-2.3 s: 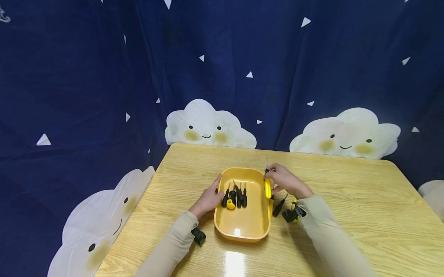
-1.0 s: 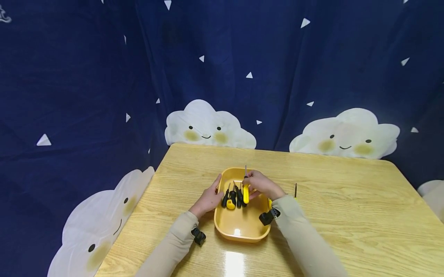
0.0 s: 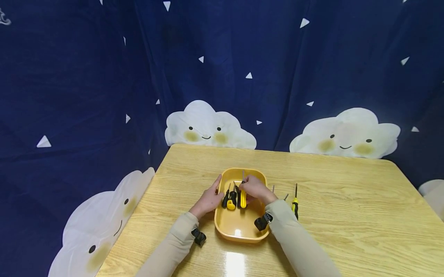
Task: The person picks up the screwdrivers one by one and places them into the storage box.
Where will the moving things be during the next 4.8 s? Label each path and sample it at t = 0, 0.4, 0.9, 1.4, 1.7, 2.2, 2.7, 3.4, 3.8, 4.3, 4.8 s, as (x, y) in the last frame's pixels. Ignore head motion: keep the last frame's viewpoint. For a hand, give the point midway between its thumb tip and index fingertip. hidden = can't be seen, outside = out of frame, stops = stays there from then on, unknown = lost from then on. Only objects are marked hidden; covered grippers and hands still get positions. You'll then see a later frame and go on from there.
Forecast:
right hand: (243, 187) (244, 189) (244, 190) (243, 186) (244, 184) (245, 179) (255, 175) (277, 177) (286, 185) (295, 194) (298, 200)

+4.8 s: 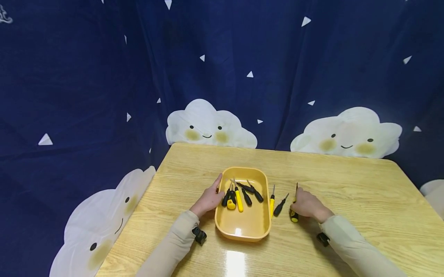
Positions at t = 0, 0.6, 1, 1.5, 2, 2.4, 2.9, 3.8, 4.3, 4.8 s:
long black and yellow screwdriver: (296, 205) (299, 205) (299, 204) (300, 205) (301, 204) (299, 203) (293, 200) (277, 193) (267, 189) (256, 187)
right hand: (298, 199) (300, 202) (301, 203) (301, 204) (299, 201) (296, 197) (292, 193) (276, 184) (266, 179) (256, 179)

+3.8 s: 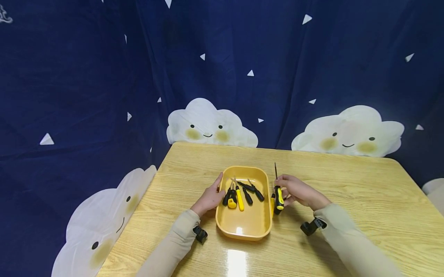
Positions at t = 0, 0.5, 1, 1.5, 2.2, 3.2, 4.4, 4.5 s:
long black and yellow screwdriver: (278, 192) (268, 188) (257, 186) (250, 185) (244, 186) (242, 195) (247, 199) (247, 198)
right hand: (277, 183) (267, 179) (257, 178) (250, 176) (244, 177) (241, 187) stops

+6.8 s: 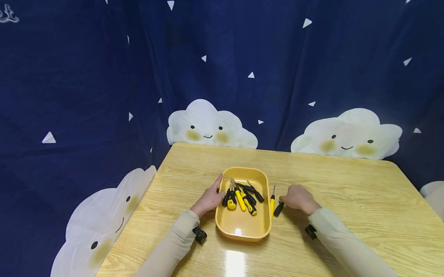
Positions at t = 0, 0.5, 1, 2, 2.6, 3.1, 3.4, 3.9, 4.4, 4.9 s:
small black screwdriver: (280, 206) (282, 208) (292, 213) (299, 210) (299, 210) (294, 208) (291, 204) (286, 198) (280, 191) (273, 188)
right hand: (287, 201) (289, 205) (294, 207) (294, 203) (295, 203) (290, 200) (287, 196) (284, 189) (279, 182) (272, 178)

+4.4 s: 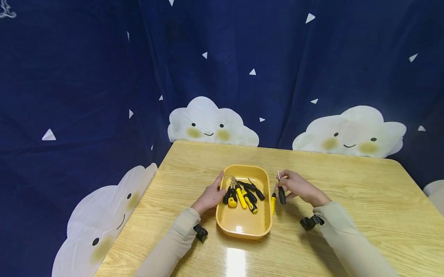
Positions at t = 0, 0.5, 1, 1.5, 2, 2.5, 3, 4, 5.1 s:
small black screwdriver: (281, 190) (273, 187) (267, 185) (262, 185) (257, 184) (250, 185) (246, 186) (243, 190) (240, 194)
right hand: (280, 181) (273, 176) (266, 175) (262, 174) (256, 174) (250, 174) (245, 178) (242, 181) (244, 184)

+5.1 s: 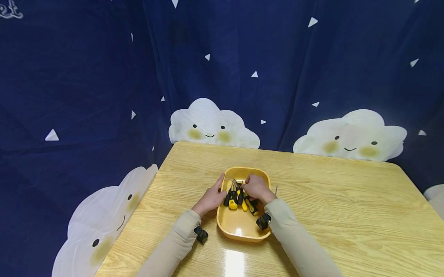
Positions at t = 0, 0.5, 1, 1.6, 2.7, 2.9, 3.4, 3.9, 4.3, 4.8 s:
yellow-handled screwdriver: (276, 191) (276, 191) (276, 191) (276, 191) (275, 203) (275, 201) (281, 207) (286, 207) stops
right hand: (245, 186) (245, 182) (248, 176) (264, 176) (277, 194) (277, 197) (281, 201) (285, 202) stops

